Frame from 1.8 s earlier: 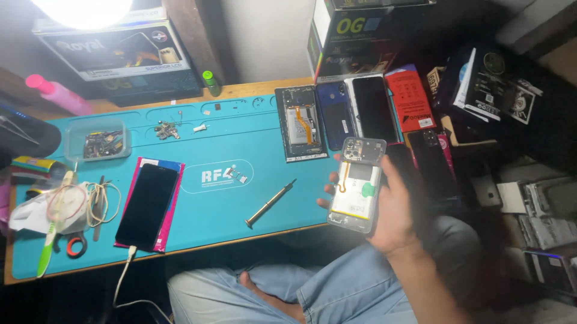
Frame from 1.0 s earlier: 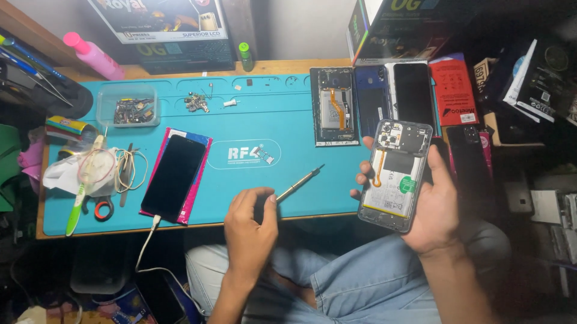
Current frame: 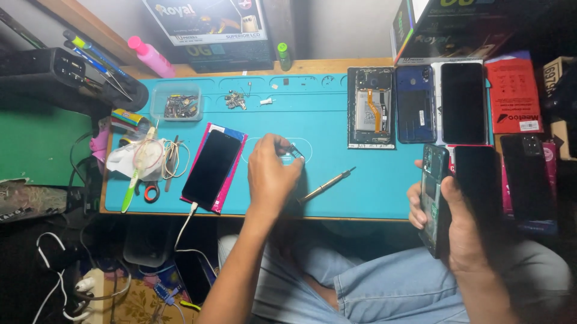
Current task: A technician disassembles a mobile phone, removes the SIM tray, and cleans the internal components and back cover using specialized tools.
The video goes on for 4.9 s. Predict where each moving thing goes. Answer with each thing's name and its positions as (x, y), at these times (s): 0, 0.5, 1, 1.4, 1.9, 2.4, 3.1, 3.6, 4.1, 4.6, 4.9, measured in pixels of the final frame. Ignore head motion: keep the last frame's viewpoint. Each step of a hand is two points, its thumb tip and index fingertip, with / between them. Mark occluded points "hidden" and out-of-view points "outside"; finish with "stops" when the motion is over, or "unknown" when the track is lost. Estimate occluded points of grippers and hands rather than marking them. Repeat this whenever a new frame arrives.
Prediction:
black Vivo smartphone without back cover: (433, 200) (414, 189) (378, 187) (374, 188) (375, 186) (372, 175) (385, 189) (375, 193) (380, 178) (373, 180) (384, 192)
SIM tray with white card: (295, 151) (317, 161) (342, 189) (339, 192) (338, 191) (330, 184) (337, 196) (333, 199) (334, 173) hidden hidden
left hand: (298, 160)/(287, 150) (327, 165)/(318, 157) (355, 195)/(347, 180) (347, 199)/(341, 185) (337, 197)/(339, 183) (331, 191)/(330, 176) (336, 199)/(339, 182) (333, 206)/(341, 190) (342, 198)/(328, 167) (355, 205)/(341, 178) (343, 213)/(331, 173)
right hand: (449, 179)/(418, 165) (419, 169)/(387, 158) (342, 189)/(347, 170) (329, 185)/(341, 169) (327, 189)/(343, 172) (358, 185)/(360, 155) (377, 217)/(375, 160) (378, 214)/(371, 163) (376, 198)/(384, 148) (372, 205)/(379, 149) (366, 187)/(368, 156)

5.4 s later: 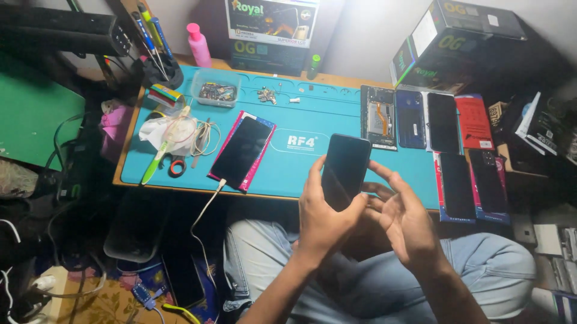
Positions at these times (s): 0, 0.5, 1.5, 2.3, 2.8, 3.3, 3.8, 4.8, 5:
black Vivo smartphone without back cover: (344, 173) (310, 192) (323, 131) stops
left hand: (363, 195)/(325, 155) (326, 210)/(303, 179) (340, 144)/(314, 114) (343, 146)/(315, 115) (344, 148)/(317, 116) (343, 147)/(316, 116) stops
right hand: (396, 175)/(368, 163) (359, 201)/(330, 189) (397, 157)/(390, 151) (401, 157)/(399, 155) (399, 161)/(414, 147) (405, 158)/(403, 151) stops

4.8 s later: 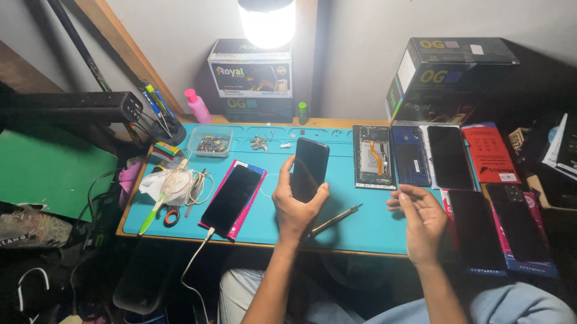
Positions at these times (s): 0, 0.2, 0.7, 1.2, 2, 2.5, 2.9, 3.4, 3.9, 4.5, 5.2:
black Vivo smartphone without back cover: (308, 171) (308, 170) (306, 170) (309, 174) (305, 173) (306, 173) (304, 171) (301, 172) (297, 171) (272, 213) (266, 214)
red screen packaging sleeve: (489, 153) (489, 153) (489, 153) (489, 153) (489, 153) (489, 153) (489, 153) (487, 154) (535, 148) (368, 237) (301, 205)
gold precision screwdriver: (334, 221) (334, 221) (334, 221) (334, 221) (334, 221) (334, 221) (334, 221) (334, 221) (334, 221) (332, 220) (298, 211)
left hand: (326, 185)/(297, 155) (325, 184)/(296, 154) (326, 180)/(296, 154) (301, 183)/(295, 152) (298, 183)/(287, 153) (302, 182)/(290, 154) (300, 180)/(287, 153) (296, 181)/(284, 153) (292, 180)/(283, 156) (271, 225)/(257, 193) (273, 222)/(253, 199)
right hand: (401, 195)/(401, 187) (402, 195)/(401, 188) (402, 195)/(400, 187) (401, 195)/(400, 187) (401, 195)/(399, 187) (401, 194)/(398, 187) (459, 161)/(455, 153) (477, 150)/(502, 155) (552, 136)/(559, 138) (377, 229)/(384, 227) (302, 198)/(310, 198)

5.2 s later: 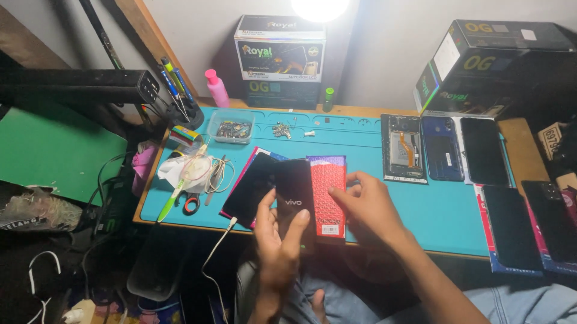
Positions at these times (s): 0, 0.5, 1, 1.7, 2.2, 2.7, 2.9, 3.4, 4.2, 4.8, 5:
black Vivo smartphone without back cover: (295, 205) (333, 189) (333, 193) stops
blue phone back cover: (442, 148) (442, 148) (442, 148) (442, 148) (444, 144) (487, 204) (464, 198) (464, 187) (455, 208) (418, 206) (411, 202)
gold precision screwdriver: (324, 203) (300, 195) stops
left hand: (304, 214)/(280, 188) (341, 205)/(309, 173) (351, 209)/(312, 177) (433, 197)/(432, 192) (436, 180)/(441, 180) (490, 250)/(487, 243) (451, 245)/(452, 229) (409, 239)/(407, 229) (482, 277)/(466, 221) (188, 201)/(190, 190) (177, 200)/(178, 189)
right hand: (331, 189)/(337, 189) (368, 200)/(362, 193) (368, 200)/(364, 193) (508, 187)/(500, 180) (533, 194)/(528, 185) (502, 197)/(456, 198) (465, 194)/(455, 193) (457, 183)/(472, 168) (480, 199)/(434, 196) (417, 200)/(404, 202) (410, 199)/(397, 198)

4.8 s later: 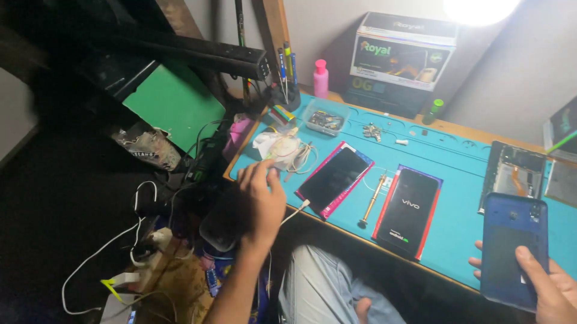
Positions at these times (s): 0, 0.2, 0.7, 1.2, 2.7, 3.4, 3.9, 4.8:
blue phone back cover: (514, 251) (502, 243) (515, 240) outside (539, 322) (553, 308) outside outside
green and white toothbrush: (278, 150) (271, 152) (254, 134) (476, 281) (475, 254) (509, 285) outside (502, 306)
left hand: (271, 173)/(275, 163) (258, 169)/(262, 161) (244, 150)/(249, 132) (457, 296)/(471, 277) (443, 263)/(488, 252) (489, 304)/(521, 291) outside (465, 319)/(513, 306)
right hand: (517, 243)/(495, 241) (506, 240)/(486, 235) (510, 246)/(502, 226) outside/(557, 232) (537, 308)/(500, 297) outside/(509, 274) outside outside

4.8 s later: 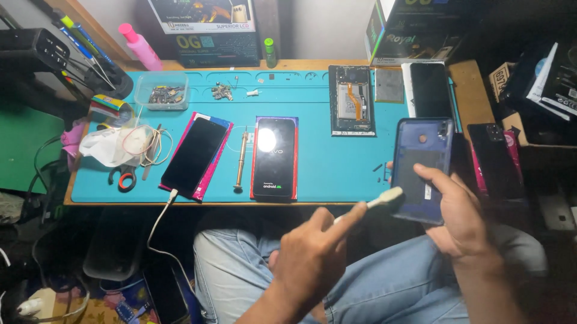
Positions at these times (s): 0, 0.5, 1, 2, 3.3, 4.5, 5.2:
blue phone back cover: (421, 170) (412, 203) (391, 201) (454, 144) (410, 174) (413, 168) (307, 164)
green and white toothbrush: (357, 210) (343, 192) (347, 165) (393, 221) (362, 188) (203, 171) (146, 161)
left hand: (337, 233)/(362, 206) (326, 215)/(350, 188) (341, 186)/(353, 159) (376, 249)/(395, 217) (346, 216)/(362, 185) (197, 191)/(199, 169) (347, 229)/(330, 172)
right hand: (417, 167)/(411, 155) (412, 201)/(394, 194) (406, 179)/(368, 191) (532, 154)/(431, 127) (484, 155)/(392, 153) (410, 158)/(394, 153) (335, 164)/(294, 153)

